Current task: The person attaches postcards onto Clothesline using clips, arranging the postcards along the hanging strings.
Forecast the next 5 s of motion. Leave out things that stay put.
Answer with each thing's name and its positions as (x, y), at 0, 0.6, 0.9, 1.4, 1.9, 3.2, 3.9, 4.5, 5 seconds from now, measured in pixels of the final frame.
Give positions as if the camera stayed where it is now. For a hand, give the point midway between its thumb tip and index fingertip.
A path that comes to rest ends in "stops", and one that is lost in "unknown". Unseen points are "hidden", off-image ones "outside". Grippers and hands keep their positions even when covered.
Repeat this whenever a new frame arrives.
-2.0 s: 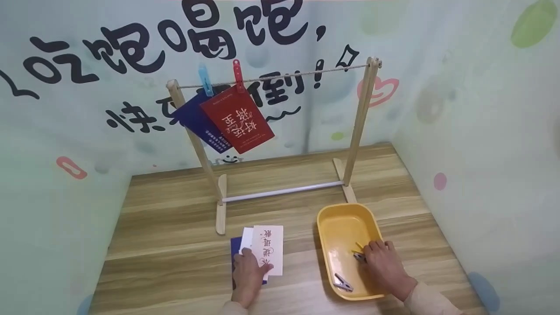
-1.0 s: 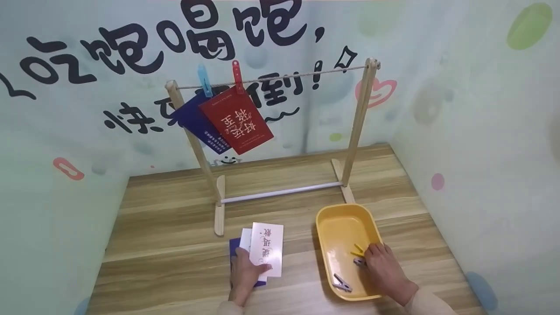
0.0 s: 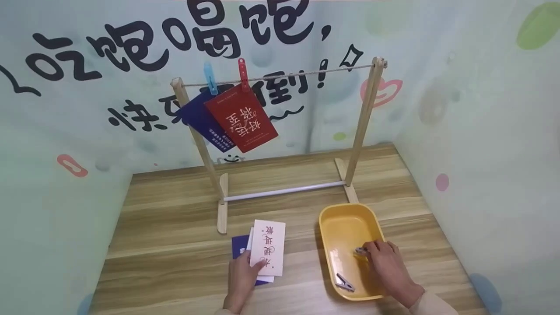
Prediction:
pale pink postcard with red characters: (268, 248) (274, 258) (271, 251) (269, 243) (264, 231) (265, 189) (262, 165) (257, 142) (257, 131)
gray clothespin: (361, 252) (366, 252) (365, 253) (362, 248) (352, 232) (332, 180) (318, 157) (314, 129) (301, 104)
left hand: (260, 251) (257, 256) (259, 255) (259, 248) (256, 240) (258, 197) (255, 175) (251, 151) (251, 141)
right hand: (365, 245) (363, 245) (361, 246) (359, 240) (354, 225) (332, 172) (317, 147) (312, 119) (300, 93)

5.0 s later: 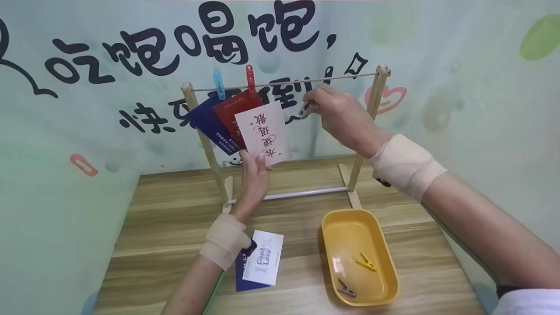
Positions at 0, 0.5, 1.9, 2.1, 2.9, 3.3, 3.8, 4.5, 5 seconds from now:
pale pink postcard with red characters: (263, 135) (267, 129) (268, 129) (267, 129) (268, 128) (267, 124) (268, 124) (270, 127) (272, 119)
gray clothespin: (305, 108) (295, 86) (282, 84) (281, 82) (290, 74) (288, 74) (283, 86) (281, 89) (280, 77)
left hand: (256, 144) (262, 138) (262, 138) (262, 138) (264, 138) (265, 136) (269, 133) (271, 137) (269, 146)
right hand: (304, 98) (293, 73) (296, 77) (286, 79) (288, 55) (280, 58) (273, 69) (271, 70) (270, 64)

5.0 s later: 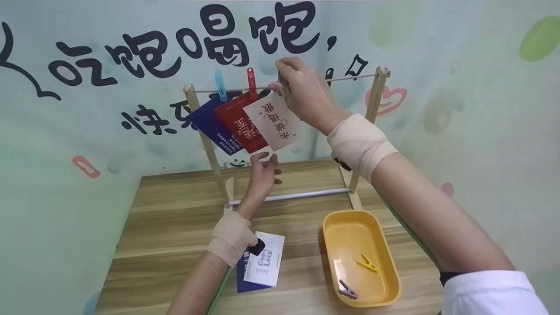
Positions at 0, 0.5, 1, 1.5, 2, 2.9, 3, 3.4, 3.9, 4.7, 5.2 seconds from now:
left hand: (269, 148) (266, 154) (266, 169) (268, 194) (266, 215) (263, 242) (263, 244) (258, 249) (259, 256) stops
right hand: (271, 66) (278, 87) (295, 134) (316, 165) (326, 196) (342, 226) (343, 228) (348, 237) (354, 254) (364, 257) (364, 259)

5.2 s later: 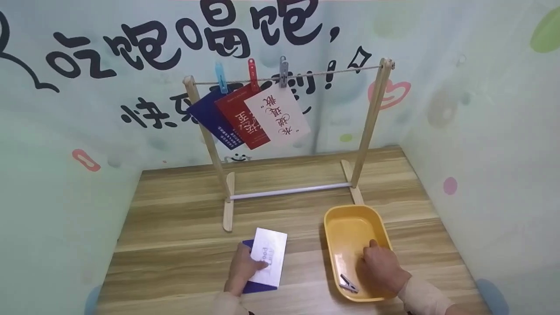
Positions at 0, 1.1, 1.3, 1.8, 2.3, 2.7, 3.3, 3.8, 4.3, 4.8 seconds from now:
white Good Luck postcard: (267, 257) (282, 237) (286, 229) (290, 210) (289, 180) (290, 159) (294, 133) (297, 117) stops
yellow clothespin: hidden hidden (359, 227) (355, 208) (353, 178) (347, 150) (341, 117) (328, 77) (322, 61) (316, 70)
left hand: (256, 250) (276, 233) (279, 227) (284, 209) (282, 181) (284, 161) (286, 136) (292, 119) stops
right hand: (365, 254) (358, 235) (356, 225) (351, 207) (349, 171) (345, 141) (340, 104) (324, 62) (317, 42) (314, 50)

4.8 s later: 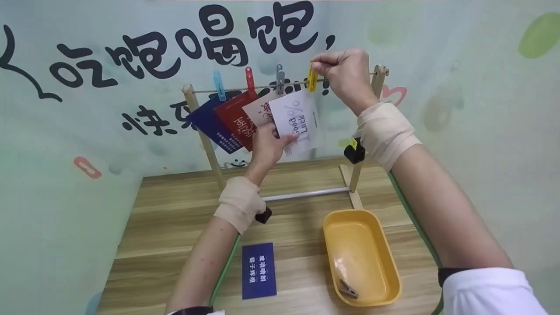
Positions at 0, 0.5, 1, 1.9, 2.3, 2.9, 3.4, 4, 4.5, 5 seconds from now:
left hand: (292, 125) (294, 127) (293, 128) (285, 140) (284, 150) (283, 172) (280, 194) (280, 215) (275, 229) (271, 246)
right hand: (310, 58) (306, 67) (305, 66) (329, 94) (335, 125) (346, 167) (352, 193) (348, 216) (342, 240) (343, 254)

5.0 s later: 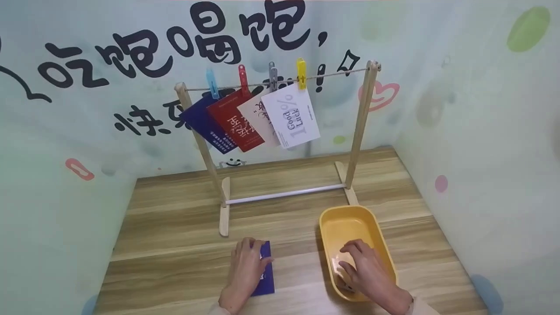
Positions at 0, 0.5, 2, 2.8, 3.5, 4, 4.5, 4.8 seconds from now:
dark blue postcard with white characters: (260, 270) (260, 270) (256, 269) (253, 266) (260, 263) (267, 260) (277, 240) (280, 233)
gray clothespin: (345, 285) (345, 285) hidden hidden hidden (342, 267) (345, 252) (344, 239)
left hand: (267, 245) (260, 256) (250, 265) (244, 263) (249, 260) (260, 257) (271, 239) (275, 231)
right hand: (339, 251) (340, 264) (337, 270) (335, 274) (336, 272) (340, 265) (340, 245) (341, 233)

